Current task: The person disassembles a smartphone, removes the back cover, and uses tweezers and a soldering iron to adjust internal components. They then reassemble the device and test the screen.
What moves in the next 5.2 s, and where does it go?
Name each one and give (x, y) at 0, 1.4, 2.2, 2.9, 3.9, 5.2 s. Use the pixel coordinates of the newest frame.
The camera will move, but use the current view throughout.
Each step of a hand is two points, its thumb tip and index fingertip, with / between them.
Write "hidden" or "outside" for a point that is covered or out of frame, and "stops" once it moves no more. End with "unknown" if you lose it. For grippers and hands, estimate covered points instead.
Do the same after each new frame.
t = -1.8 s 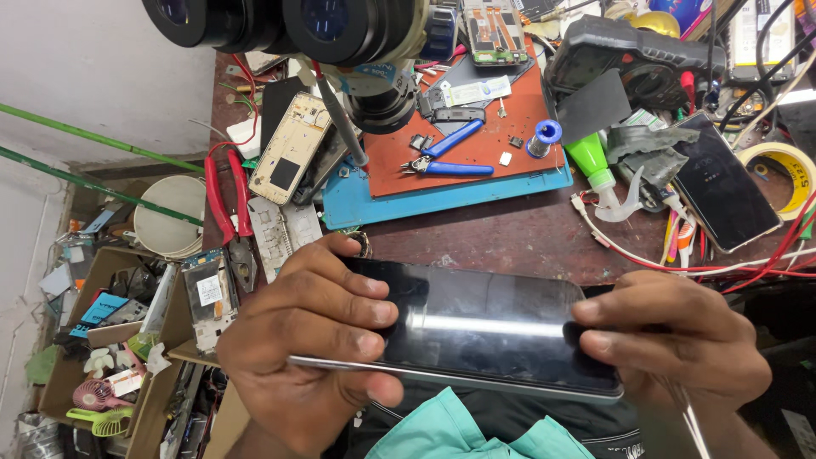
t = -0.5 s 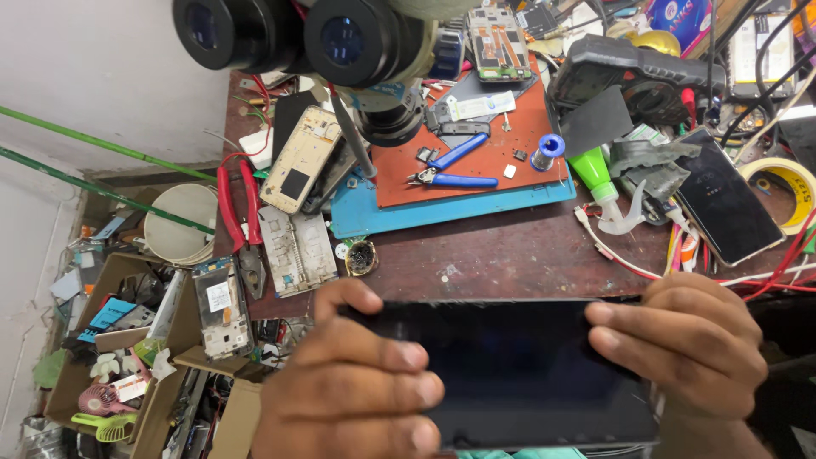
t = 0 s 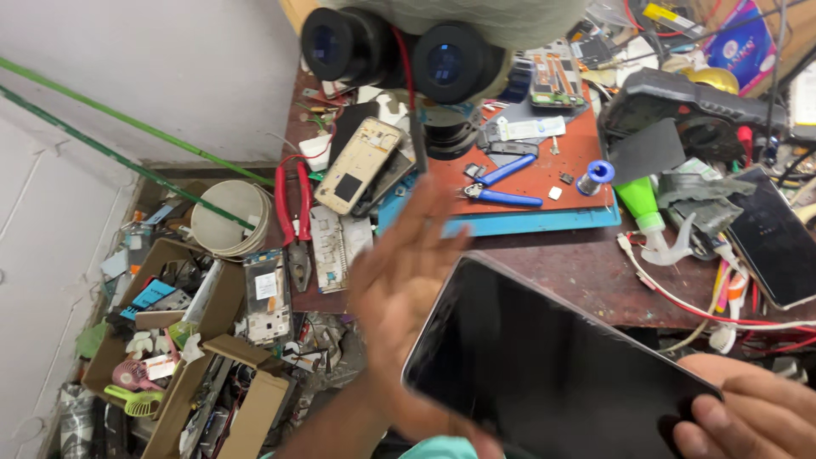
smartphone with back cover removed: (555, 376) (476, 290) (481, 280) (481, 279) (535, 301) (536, 285)
metal tweezers: hidden (580, 346) (554, 320) (544, 319) (565, 377) (704, 292)
left hand: (490, 453)/(416, 254) (426, 249)/(457, 230) (395, 231)/(466, 219) (393, 236)/(467, 226) (471, 265)/(493, 271) (515, 325)/(491, 252)
right hand: (664, 401)/(668, 399) (550, 340)/(535, 278) (545, 334)/(538, 271) (542, 329)/(533, 267) (579, 320)/(566, 315) (770, 258)/(736, 263)

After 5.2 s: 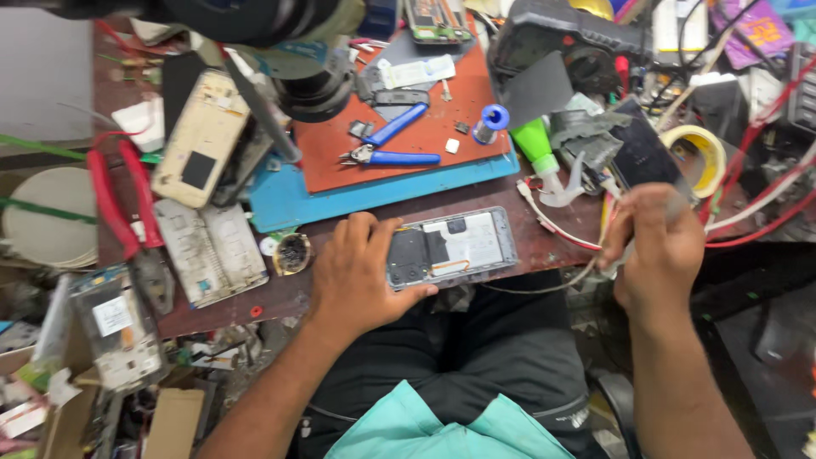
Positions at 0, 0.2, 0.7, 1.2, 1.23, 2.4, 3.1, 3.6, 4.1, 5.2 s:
metal tweezers: (617, 261) (625, 172) (566, 128) (553, 169) stops
grey electric screwdriver: hidden hidden hidden hidden hidden (451, 296) (373, 275) (362, 265) (354, 260) (517, 147)
blue-handled flush cutters: (388, 144) (388, 144) (388, 144) (388, 144) (388, 144) (388, 144) (388, 144) (428, 80) (426, 61) (426, 61)
dark grey plastic sheet: (535, 89) (535, 89) (535, 89) (512, 86) (510, 83) (471, 90) stops
crumpled grey wrap: (584, 131) (584, 131) (584, 131) (589, 116) (587, 112) hidden hidden hidden hidden hidden
left hand: (431, 295)/(395, 223) (428, 290)/(393, 221) (427, 288)/(395, 217) (425, 288)/(394, 215) (425, 288)/(394, 215) (467, 315)/(467, 276) (359, 254)/(389, 259) (335, 241)/(378, 250) (330, 240)/(363, 242) (417, 238)/(406, 227)
right hand: (650, 192)/(621, 199) (629, 200)/(633, 184) (558, 135)/(569, 124) (574, 176)/(583, 151) (572, 175)/(581, 146) (532, 298)/(504, 283) (438, 170)/(439, 155) (423, 119)/(432, 96) (390, 303)/(401, 285) (449, 136)/(473, 124)

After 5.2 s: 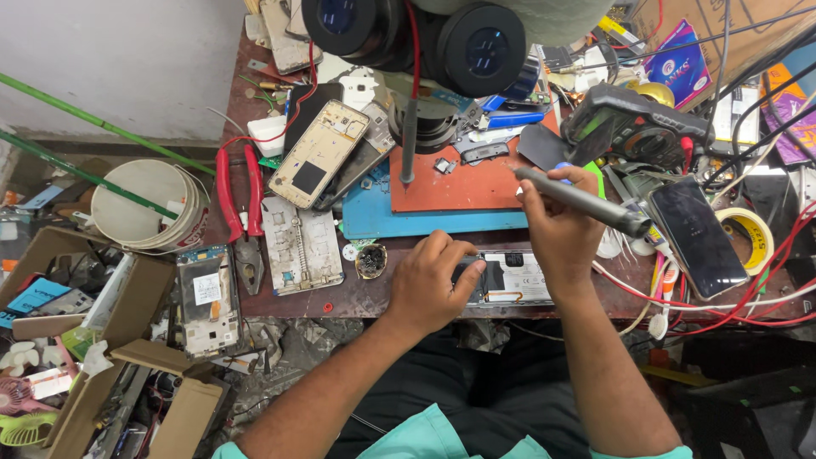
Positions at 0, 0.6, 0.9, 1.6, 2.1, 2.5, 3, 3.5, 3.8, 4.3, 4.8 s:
grey electric screwdriver: (584, 201) (522, 171) (595, 223) (590, 267) (592, 268) (608, 275) (596, 261) (603, 257) (603, 258) (598, 266) (599, 273)
left hand: (482, 267)/(471, 256) (481, 266)/(472, 258) (475, 255)/(467, 248) (481, 266)/(476, 255) (477, 267)/(475, 259) (481, 274)/(480, 269) stops
right hand: (523, 183)/(547, 176) (473, 168)/(499, 153) (539, 224)/(557, 208) (539, 266)/(563, 251) (538, 269)/(563, 252) (538, 276)/(572, 258) (526, 278)/(554, 251) (536, 265)/(554, 244) (537, 265)/(552, 248) (524, 273)/(546, 253) (525, 280)/(554, 256)

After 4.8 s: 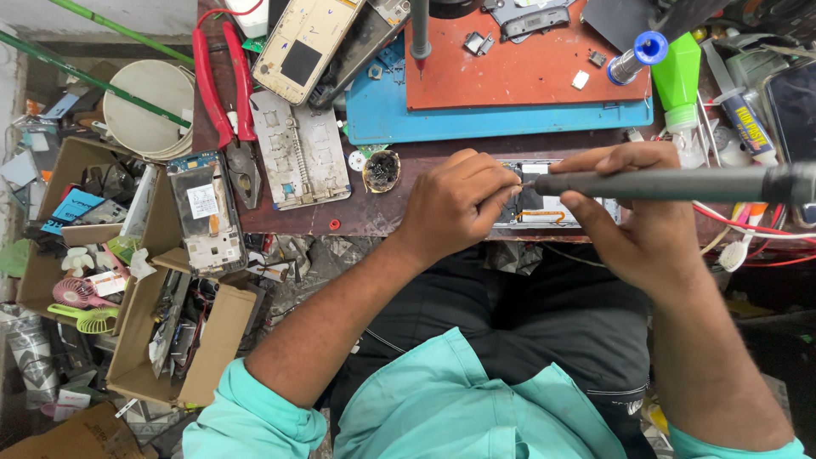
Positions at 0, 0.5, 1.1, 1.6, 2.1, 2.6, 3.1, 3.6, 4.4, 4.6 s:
grey electric screwdriver: (673, 185) (683, 159) (635, 203) (632, 208) (620, 223) (609, 212) (606, 216) (647, 178) (670, 169) (671, 171)
left hand: (513, 191)/(512, 184) (494, 174)/(504, 153) (498, 178)/(504, 165) (498, 179)/(506, 168) (498, 181)/(504, 172) (498, 182)/(504, 173) (498, 181)/(505, 172) (496, 194)/(510, 182) (522, 202)/(520, 192) (518, 197)/(519, 188)
right hand: (569, 194)/(612, 162) (675, 184)/(661, 147) (579, 223)/(608, 184) (579, 228)/(606, 188) (565, 236)/(587, 198) (551, 225)/(570, 202) (547, 229)/(567, 204) (604, 186)/(621, 168) (699, 167)/(685, 152) (704, 167)/(691, 154)

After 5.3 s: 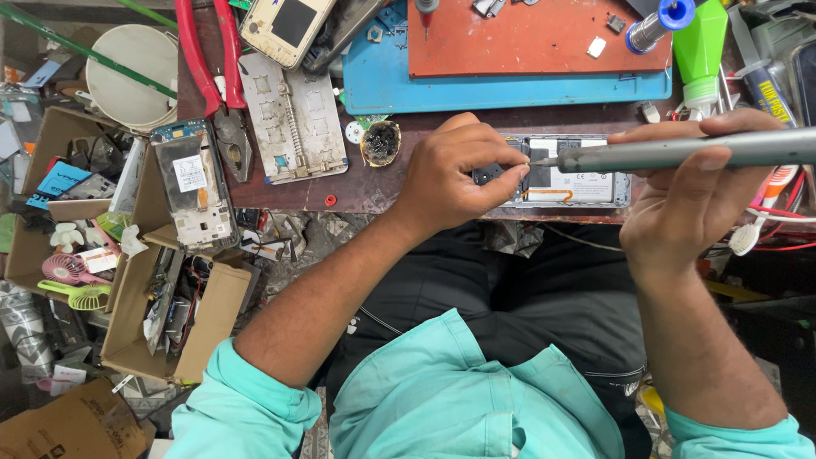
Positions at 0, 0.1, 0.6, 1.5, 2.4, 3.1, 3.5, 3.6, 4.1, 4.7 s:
grey electric screwdriver: (685, 153) (685, 155) (676, 156) (665, 136) (641, 92) (607, 77) (609, 79) (616, 85) (673, 124) (669, 123)
left hand: (519, 173)/(516, 167) (519, 173)/(516, 168) (518, 176)/(517, 172) (502, 159)/(503, 157) (507, 165)/(509, 160) (510, 158)/(507, 149) (506, 151)/(507, 144) (504, 154)/(507, 144) (506, 156)/(502, 151) (507, 157)/(500, 153)
right hand: (712, 156)/(705, 138) (716, 155)/(709, 136) (684, 173)/(681, 138) (616, 148)/(642, 115) (579, 106)/(610, 80) (545, 103)/(577, 99) (550, 108)/(578, 94) (565, 105)/(593, 86) (623, 127)/(658, 110) (629, 131)/(660, 106)

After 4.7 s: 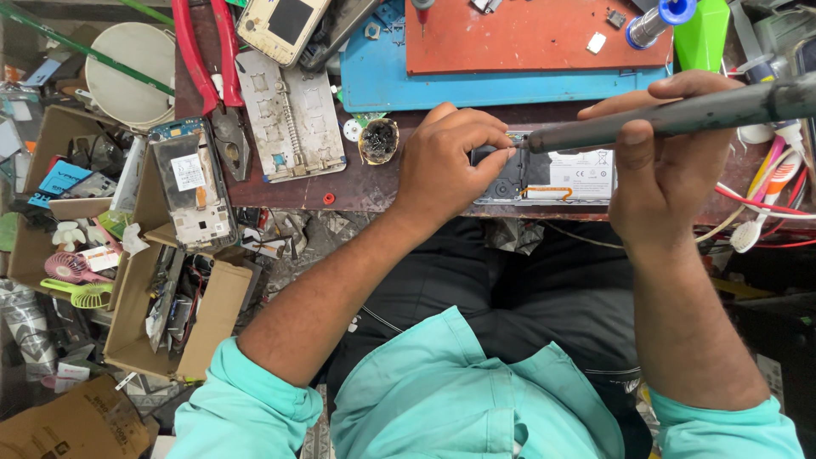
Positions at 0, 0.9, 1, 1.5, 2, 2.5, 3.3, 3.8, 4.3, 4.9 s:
smartphone with back cover removed: (552, 167) (552, 167) (553, 168) (553, 168) (552, 169) (551, 172) (529, 183) (540, 169) (549, 171) (550, 164)
grey electric screwdriver: (669, 117) (669, 124) (668, 122) (664, 120) (662, 118) (640, 140) (549, 106) (532, 121) (645, 115) outside
left hand: (506, 152)/(499, 148) (512, 149)/(505, 143) (512, 150)/(505, 144) (514, 147)/(507, 144) (512, 149)/(505, 143) (469, 123)/(498, 109) (465, 125)/(497, 109) (474, 132)/(490, 115) (480, 130)/(495, 117) (494, 135)/(498, 123)
right hand: (629, 125)/(661, 99) (629, 126)/(666, 103) (641, 122)/(674, 103) (649, 125)/(681, 105) (631, 131)/(671, 103) (584, 158)/(638, 117) (503, 142)/(531, 113) (485, 148)/(512, 115) (606, 129)/(616, 101) outside

